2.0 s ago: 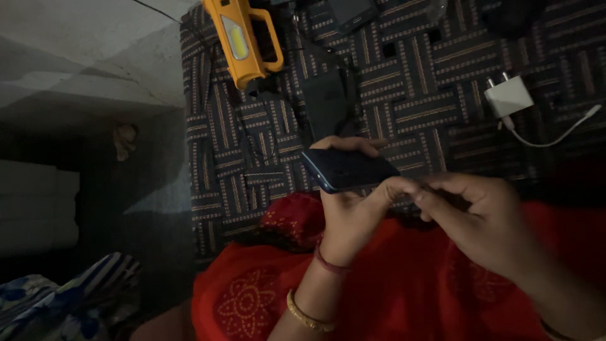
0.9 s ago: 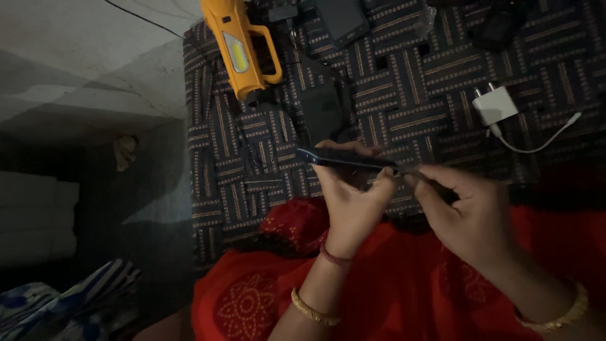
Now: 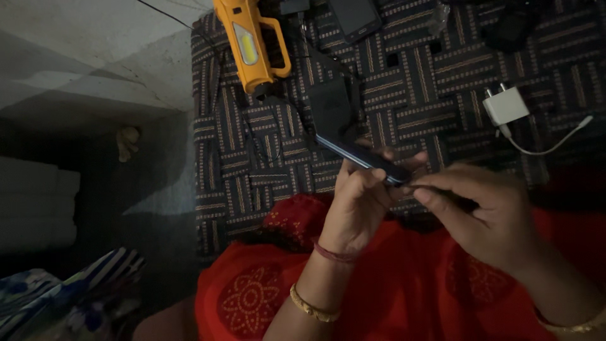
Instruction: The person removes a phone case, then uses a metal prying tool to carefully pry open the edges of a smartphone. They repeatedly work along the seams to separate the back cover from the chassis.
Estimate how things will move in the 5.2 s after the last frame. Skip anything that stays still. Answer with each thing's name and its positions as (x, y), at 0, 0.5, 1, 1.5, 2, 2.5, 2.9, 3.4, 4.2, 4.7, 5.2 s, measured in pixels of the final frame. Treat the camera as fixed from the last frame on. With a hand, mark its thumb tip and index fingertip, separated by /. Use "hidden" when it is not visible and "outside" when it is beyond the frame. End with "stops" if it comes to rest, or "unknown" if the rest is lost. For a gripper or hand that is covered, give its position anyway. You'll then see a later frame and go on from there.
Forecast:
dark blue smartphone: (364, 159) (364, 161) (371, 166) (363, 156) (365, 154) (373, 154) (385, 160) (388, 167) (377, 157) (384, 165) (367, 166)
thin metal prying tool: (450, 197) (457, 201) (461, 194) (443, 184) (424, 173) (425, 174) hidden hidden (454, 165) stops
left hand: (380, 165)/(373, 155) (390, 178)/(375, 144) (416, 180)/(377, 149) (407, 165)/(370, 140) (406, 162)/(376, 145) (411, 163)/(385, 145) (419, 171)/(400, 144) (377, 155)/(416, 160) (375, 160)/(393, 138) (398, 158)/(393, 132) (355, 140)/(354, 119)
right hand: (422, 193)/(417, 183) (427, 195)/(422, 186) (438, 189)/(441, 180) (433, 175)/(433, 159) (434, 178)/(423, 155) (434, 181)/(422, 155) (445, 165)/(435, 150) (444, 140)/(440, 124) (402, 177)/(383, 174) (406, 181)/(390, 180) (395, 173)/(401, 136)

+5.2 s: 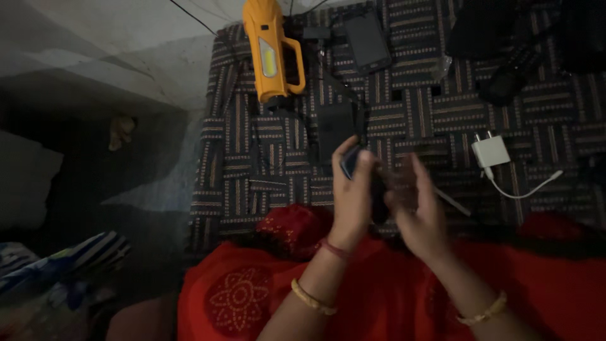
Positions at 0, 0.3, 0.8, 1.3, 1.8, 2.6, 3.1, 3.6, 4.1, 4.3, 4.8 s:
dark blue smartphone: (368, 182) (352, 192) (305, 189) (283, 186) (292, 188) (296, 155) (349, 155) (335, 152) (327, 166) (296, 192) (289, 211)
left hand: (362, 156)/(361, 138) (330, 156)/(358, 141) (291, 166)/(312, 160) (265, 164)/(278, 144) (269, 162)/(281, 146) (269, 161)/(294, 157) (342, 174)/(342, 154) (334, 171)/(330, 168) (284, 151)/(289, 136) (226, 166)/(275, 149) (212, 202)/(305, 178)
right hand: (393, 191)/(401, 160) (348, 231)/(354, 181) (276, 228)/(298, 187) (287, 219)/(283, 197) (288, 213)/(316, 181) (316, 171)/(302, 173) (361, 134)/(365, 117) (340, 142)/(354, 117) (364, 151)/(364, 151) (342, 199)/(338, 190) (303, 188)/(306, 172)

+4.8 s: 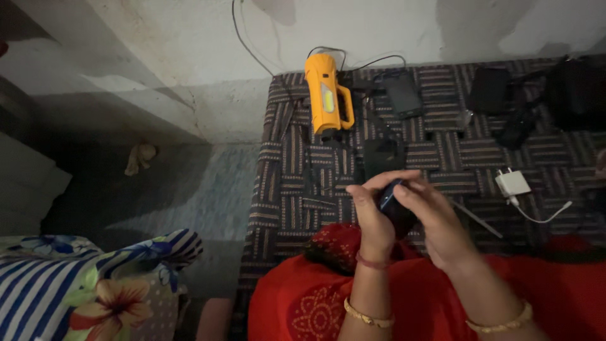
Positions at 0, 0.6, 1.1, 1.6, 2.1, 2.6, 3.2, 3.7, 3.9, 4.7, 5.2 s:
dark blue smartphone: (396, 204) (383, 213) (384, 213) (377, 208) (422, 164) (425, 181) (435, 168) (430, 171) (429, 171) (420, 177) (416, 177)
thin metal prying tool: (474, 217) (474, 217) hidden hidden hidden (502, 216) (497, 227) (492, 220) (490, 220) (470, 224) (471, 213)
left hand: (349, 186)/(417, 174) (323, 197)/(389, 197) (317, 187)/(348, 187) (345, 174)/(348, 178) (397, 124)/(398, 130) (400, 152)/(400, 154) (417, 149)/(408, 144) (416, 154)/(404, 146) (418, 157)/(404, 148) (420, 170)/(398, 159) (402, 164)/(386, 160)
right hand: (405, 188)/(396, 179) (404, 222)/(398, 184) (423, 224)/(408, 211) (457, 190)/(435, 185) (457, 212)/(459, 203) (476, 216)/(473, 203) (475, 221)/(471, 213) (472, 214)/(466, 208) (471, 215)/(466, 210) (454, 220)/(445, 218) (454, 210)/(443, 208)

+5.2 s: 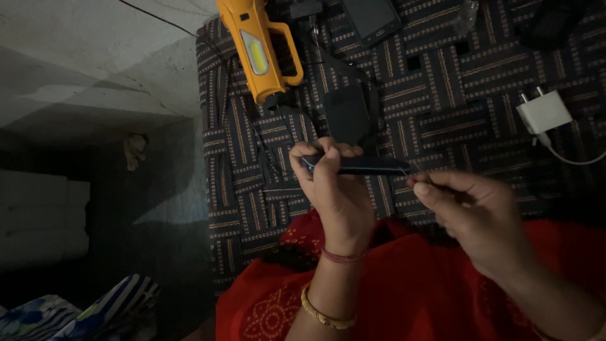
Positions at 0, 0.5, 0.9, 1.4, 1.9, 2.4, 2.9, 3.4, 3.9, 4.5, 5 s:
dark blue smartphone: (356, 166) (394, 208) (358, 191) (358, 194) (357, 194) (370, 173) (373, 158) (381, 158) (381, 162) (369, 162) (374, 161)
thin metal prying tool: (447, 189) (447, 206) (446, 220) (447, 220) (450, 220) (453, 199) (464, 192) (463, 186) (450, 178) (435, 175) hidden
left hand: (333, 153)/(313, 150) (360, 159)/(361, 167) (313, 157)/(323, 164) (310, 155)/(321, 165) (318, 154)/(322, 164) (367, 155)/(346, 148) (414, 164)/(394, 147) (425, 171)/(399, 145) (431, 174)/(396, 146) (410, 167)/(386, 150) (408, 171)/(394, 163)
right hand: (422, 190)/(412, 185) (451, 149)/(442, 139) (423, 226)/(414, 212) (421, 230)/(412, 214) (425, 225)/(422, 212) (432, 193)/(423, 178) (442, 183)/(435, 166) (451, 178)/(441, 163) (456, 178)/(444, 161) (444, 185)/(436, 164) (447, 179)/(438, 158)

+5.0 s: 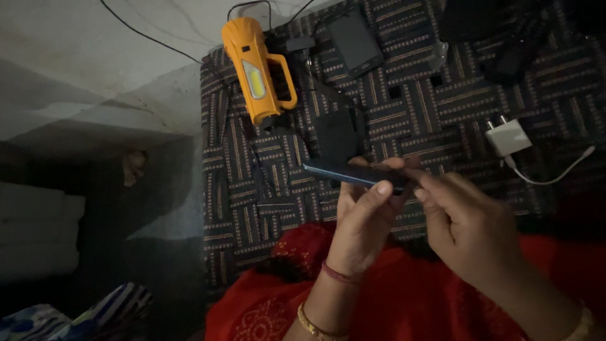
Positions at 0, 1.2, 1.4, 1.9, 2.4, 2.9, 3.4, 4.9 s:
dark blue smartphone: (356, 174) (341, 194) (335, 193) (338, 195) (343, 195) (365, 191) (372, 178) (387, 177)
thin metal prying tool: hidden (411, 227) (416, 225) (423, 223) (427, 216) hidden hidden hidden
left hand: (384, 183)/(373, 177) (310, 177)/(355, 181) (310, 179)/(349, 177) (325, 181)/(354, 178) (325, 177)/(359, 181) (354, 169)/(382, 177) (396, 176)/(328, 168) (425, 198)/(343, 144)
right hand: (421, 191)/(413, 173) (388, 225)/(381, 198) (392, 224)/(387, 201) (401, 217)/(394, 197) (402, 212)/(396, 194) (407, 212)/(393, 189) (418, 192)/(408, 182) (443, 195)/(430, 172)

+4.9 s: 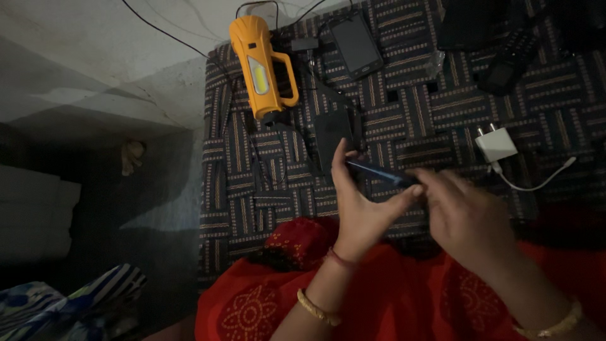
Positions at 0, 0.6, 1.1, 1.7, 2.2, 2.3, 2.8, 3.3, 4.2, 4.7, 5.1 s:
dark blue smartphone: (382, 173) (364, 184) (344, 190) (343, 193) (352, 192) (351, 193) (354, 198) (340, 192) (353, 199) (336, 193) (335, 191)
thin metal prying tool: hidden (404, 211) (394, 219) (402, 237) (394, 239) (392, 240) (399, 249) (406, 229) (398, 230) (411, 215) (407, 223)
left hand: (416, 195)/(341, 140) (343, 165)/(345, 154) (299, 170)/(331, 161) (295, 170)/(332, 169) (317, 150)/(366, 171) (319, 151)/(367, 172) (322, 155)/(364, 178) (293, 174)/(328, 167) (323, 171)/(355, 169) (292, 173)/(330, 166) (286, 174)/(329, 165)
right hand: (433, 193)/(422, 171) (389, 210)/(385, 187) (380, 218)/(379, 234) (381, 233)/(381, 236) (391, 240)/(395, 231) (390, 241)/(391, 231) (386, 248)/(389, 242) (385, 222)/(384, 227) (381, 221)/(388, 216) (388, 211)/(390, 213) (381, 223)/(383, 226)

